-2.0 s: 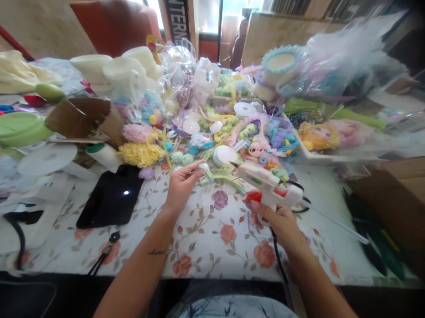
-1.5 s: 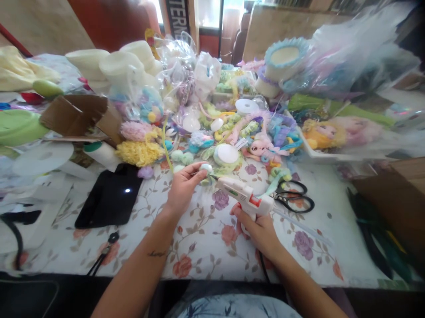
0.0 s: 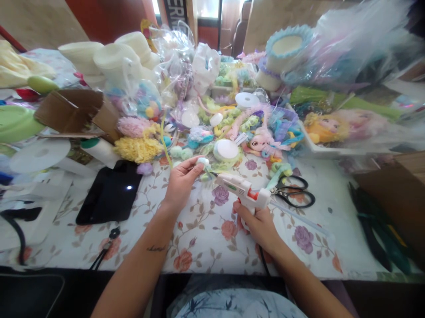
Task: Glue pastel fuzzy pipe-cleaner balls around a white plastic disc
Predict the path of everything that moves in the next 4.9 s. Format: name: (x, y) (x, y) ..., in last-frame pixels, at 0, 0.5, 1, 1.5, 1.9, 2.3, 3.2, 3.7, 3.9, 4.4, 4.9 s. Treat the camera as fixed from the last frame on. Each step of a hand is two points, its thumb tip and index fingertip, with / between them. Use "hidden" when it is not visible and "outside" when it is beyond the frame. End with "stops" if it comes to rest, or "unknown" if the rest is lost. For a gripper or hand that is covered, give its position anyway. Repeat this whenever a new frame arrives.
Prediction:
white hot glue gun with red trigger: (248, 191) (249, 190) (249, 189) (249, 189) (250, 189) (250, 188) (246, 190) (298, 188) (367, 191) (346, 185) (350, 184)
pastel green-blue fuzzy pipe cleaner with rolled ball end: (205, 164) (208, 166) (207, 165) (205, 165) (209, 167) (209, 167) (203, 163) (203, 163) (206, 165) (214, 170) (217, 173)
left hand: (205, 163)/(204, 157) (209, 167)/(208, 159) (208, 165)/(207, 158) (206, 164)/(205, 157) (210, 167)/(209, 160) (209, 167)/(209, 159) (205, 162)/(204, 156) (204, 161)/(202, 156) (208, 164)/(205, 158) (215, 169)/(213, 163) (217, 172)/(217, 165)
right hand: (234, 203)/(236, 213) (236, 201)/(238, 213) (235, 201)/(238, 214) (235, 202)/(237, 214) (236, 201)/(238, 212) (236, 201)/(238, 213) (234, 202)/(235, 212) (279, 198)/(271, 196) (338, 193)/(331, 198) (335, 198)/(335, 201) (237, 188)/(235, 176)

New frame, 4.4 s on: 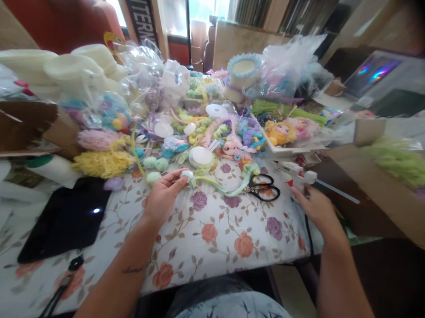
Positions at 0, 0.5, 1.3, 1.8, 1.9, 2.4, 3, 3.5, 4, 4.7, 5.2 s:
pastel green-blue fuzzy pipe cleaner with rolled ball end: (189, 177) (192, 179) (197, 183) (198, 184) (198, 184) (199, 185) (202, 186) stops
left hand: (189, 176)/(188, 170) (191, 178)/(192, 172) (197, 183)/(196, 176) (198, 185)/(197, 178) (198, 185)/(197, 178) (199, 188)/(198, 179) (201, 189)/(202, 181) (200, 189)/(201, 181) (201, 185)/(199, 182) (201, 187)/(199, 179) (201, 188)/(202, 181)
right hand: (293, 189)/(294, 191) (210, 190)/(209, 180) (205, 196)/(202, 188) (206, 196)/(203, 188) (206, 196)/(203, 188) (205, 197)/(203, 189) (205, 196)/(205, 190) stops

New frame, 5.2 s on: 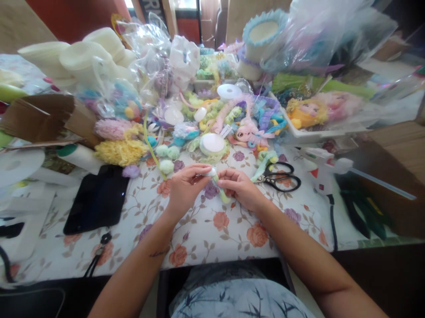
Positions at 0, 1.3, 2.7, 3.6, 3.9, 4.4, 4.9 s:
left hand: (212, 177)/(213, 169) (213, 180)/(220, 177) (212, 175)/(210, 168) (215, 177)/(214, 173) (215, 176)/(213, 172) (212, 175)/(209, 166) (214, 177)/(212, 170)

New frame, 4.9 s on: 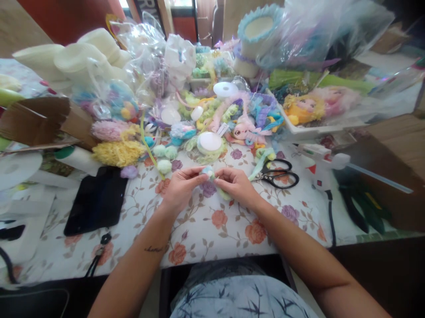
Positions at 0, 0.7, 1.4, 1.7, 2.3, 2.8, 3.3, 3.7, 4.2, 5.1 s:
white hot glue gun with red trigger: (322, 158) (322, 158) (322, 158) (322, 158) (322, 158) (322, 158) (322, 160) (249, 183) (230, 183) (229, 183)
pastel green-blue fuzzy pipe cleaner with rolled ball end: (209, 172) (210, 173) (187, 160) (174, 156) (147, 152) (195, 167) (192, 165) stops
left hand: (210, 176)/(209, 168) (212, 177)/(208, 168) (186, 160)/(181, 157) (175, 154)/(167, 155) (150, 150)/(141, 153) (195, 166)/(193, 163) (192, 165)/(191, 162) (189, 163)/(187, 160) stops
right hand: (214, 180)/(214, 180) (213, 180)/(214, 181) (220, 183)/(218, 178) (247, 167)/(240, 158) (246, 147)/(238, 142) (312, 174)/(312, 174) (312, 172)/(322, 179) (243, 200)/(239, 192) (223, 197)/(223, 202) (223, 198)/(226, 206)

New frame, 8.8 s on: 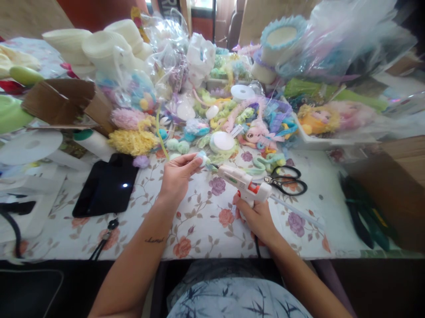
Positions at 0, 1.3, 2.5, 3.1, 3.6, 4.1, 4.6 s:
white hot glue gun with red trigger: (248, 183) (337, 172) (333, 168) stops
pastel green-blue fuzzy pipe cleaner with rolled ball end: (203, 159) (201, 157) (214, 165) (217, 168) stops
left hand: (204, 157)/(199, 154) (199, 154)/(195, 154) (211, 163)/(212, 153) (215, 165)/(219, 158) (216, 165)/(218, 159) (217, 165)/(220, 162) (222, 172)/(220, 160)
right hand: (235, 197)/(236, 207) (321, 179)/(321, 183) (222, 178)/(222, 167) (226, 182)/(222, 171) (227, 182)/(222, 173) (226, 181)/(223, 175) (230, 179)/(225, 172)

